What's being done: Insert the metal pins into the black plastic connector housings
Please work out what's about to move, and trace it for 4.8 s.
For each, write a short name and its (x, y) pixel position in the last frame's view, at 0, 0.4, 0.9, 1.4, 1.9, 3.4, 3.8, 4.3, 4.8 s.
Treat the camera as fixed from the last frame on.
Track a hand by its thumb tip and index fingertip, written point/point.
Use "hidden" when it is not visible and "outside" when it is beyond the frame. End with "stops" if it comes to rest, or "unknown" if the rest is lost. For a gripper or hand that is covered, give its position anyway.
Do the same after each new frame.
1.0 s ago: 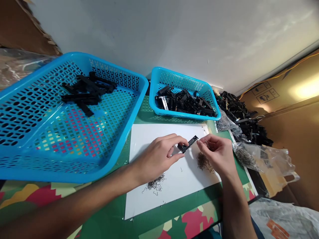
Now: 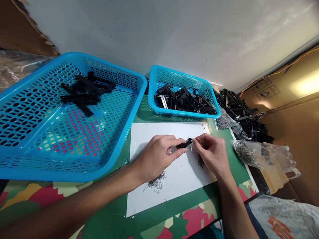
black plastic connector housing: (182, 145) (183, 144) (182, 145) (183, 143) (186, 141) (185, 141) (182, 134) (184, 135) (190, 143)
left hand: (186, 149)/(188, 144) (185, 148)/(187, 148) (181, 149)/(187, 150) (180, 147)/(187, 147) (182, 147)/(187, 145) (183, 145)/(187, 143) (183, 137)/(185, 132) (185, 142)/(188, 138) (187, 147)/(190, 149)
right hand: (193, 140)/(195, 147) (193, 141)/(195, 145) (195, 141)/(196, 145) (208, 130)/(206, 132) (202, 131)/(203, 134) (213, 133)/(210, 136) (187, 165)/(182, 165) (186, 167)/(182, 169) (194, 157)/(196, 162)

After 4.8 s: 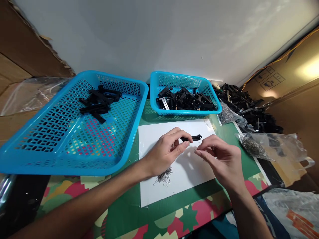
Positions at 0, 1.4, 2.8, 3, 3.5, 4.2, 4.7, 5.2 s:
black plastic connector housing: (192, 138) (185, 129) (185, 132) (184, 130) (184, 130) (184, 131) (184, 131) (190, 134)
left hand: (189, 142)/(193, 144) (184, 135)/(187, 135) (184, 138)/(189, 139) (183, 136)/(187, 137) (183, 136)/(186, 137) (183, 137)/(187, 138) (183, 137)/(187, 138) (187, 143)/(190, 145)
right hand: (196, 150)/(199, 155) (186, 166)/(186, 167) (178, 175)/(174, 178) (177, 176)/(177, 180) (178, 175)/(174, 176) (178, 173)/(178, 176) (178, 171)/(175, 172) (189, 159)/(190, 165)

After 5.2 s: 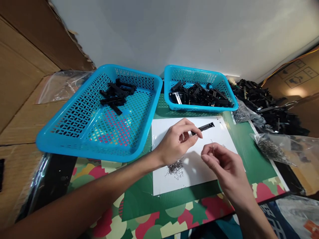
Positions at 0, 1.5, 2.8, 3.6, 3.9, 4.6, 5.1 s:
black plastic connector housing: (203, 128) (205, 127) (205, 127) (205, 127) (205, 128) (203, 133) (195, 121)
left hand: (200, 137)/(203, 139) (201, 132)/(202, 139) (203, 136)/(201, 121) (205, 137)/(205, 127) (206, 139)/(206, 128) (202, 134)/(201, 132) (195, 124)/(195, 117)
right hand: (202, 152)/(202, 159) (207, 142)/(200, 137) (203, 139)/(201, 140) (202, 143)/(200, 144) (201, 142)/(198, 144) (208, 141)/(203, 141) (196, 147)/(194, 148)

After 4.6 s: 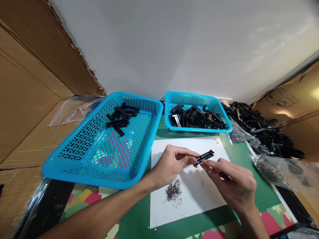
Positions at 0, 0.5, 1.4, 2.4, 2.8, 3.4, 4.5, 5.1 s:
black plastic connector housing: (203, 157) (196, 145) (202, 148) (197, 145) (197, 142) (201, 148) (201, 152) (202, 153)
left hand: (202, 160)/(202, 156) (195, 148)/(195, 140) (204, 160)/(200, 161) (198, 153)/(194, 159) (195, 151)/(200, 154) (204, 163)/(202, 146) (204, 168)/(202, 149) (204, 168)/(202, 150)
right hand: (208, 165)/(204, 165) (198, 171)/(195, 172) (203, 160)/(201, 162) (203, 163)/(195, 158) (205, 159)/(200, 158) (207, 162)/(204, 164) (204, 164)/(203, 168) (202, 167)/(200, 170)

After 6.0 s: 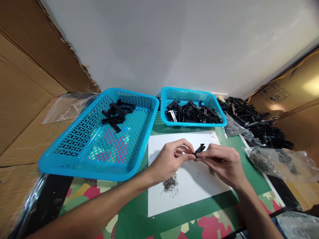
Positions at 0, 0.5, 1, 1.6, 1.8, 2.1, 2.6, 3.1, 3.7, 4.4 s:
black plastic connector housing: (199, 150) (199, 153) (199, 154) (195, 157) (194, 156) (195, 154) (195, 132) hidden hidden hidden
black plastic connector housing: hidden hidden hidden hidden hidden hidden hidden hidden (133, 113) (191, 143)
thin metal pin: hidden hidden hidden (207, 146) (207, 148) (219, 143) (207, 128) hidden hidden hidden
left hand: (198, 155)/(194, 155) (194, 160)/(195, 158) (193, 161)/(193, 160) (193, 161)/(193, 161) (193, 161)/(192, 162) (191, 158)/(194, 158) (184, 144)/(189, 138) (175, 143)/(180, 145) (170, 139)/(173, 147) (190, 142)/(189, 142)
right hand: (201, 158)/(196, 158) (204, 159)/(199, 159) (208, 148)/(203, 148) (200, 149)/(199, 153) (199, 151)/(197, 154) (211, 145)/(207, 143) (203, 129)/(202, 130) (135, 118)/(138, 114) (141, 114)/(136, 112) (206, 166)/(205, 166)

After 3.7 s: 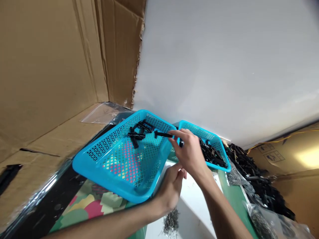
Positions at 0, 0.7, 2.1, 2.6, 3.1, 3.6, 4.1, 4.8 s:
black plastic connector housing: (164, 135) (205, 178) (208, 179) (205, 175) (208, 186) (214, 193) (204, 192) (205, 193)
left hand: (185, 167)/(185, 177) (204, 176)/(202, 176) (212, 192)/(210, 192) (207, 190)/(206, 190) (206, 199)/(209, 202) (208, 203)/(212, 203) (208, 203)/(211, 195) (205, 199)/(212, 200)
right hand: (170, 138)/(166, 135) (215, 210)/(214, 210) (210, 189)/(209, 192) (214, 193)/(212, 187) (213, 201)/(211, 204) (224, 195)/(225, 201) (214, 196)/(215, 201) (213, 197)/(214, 202)

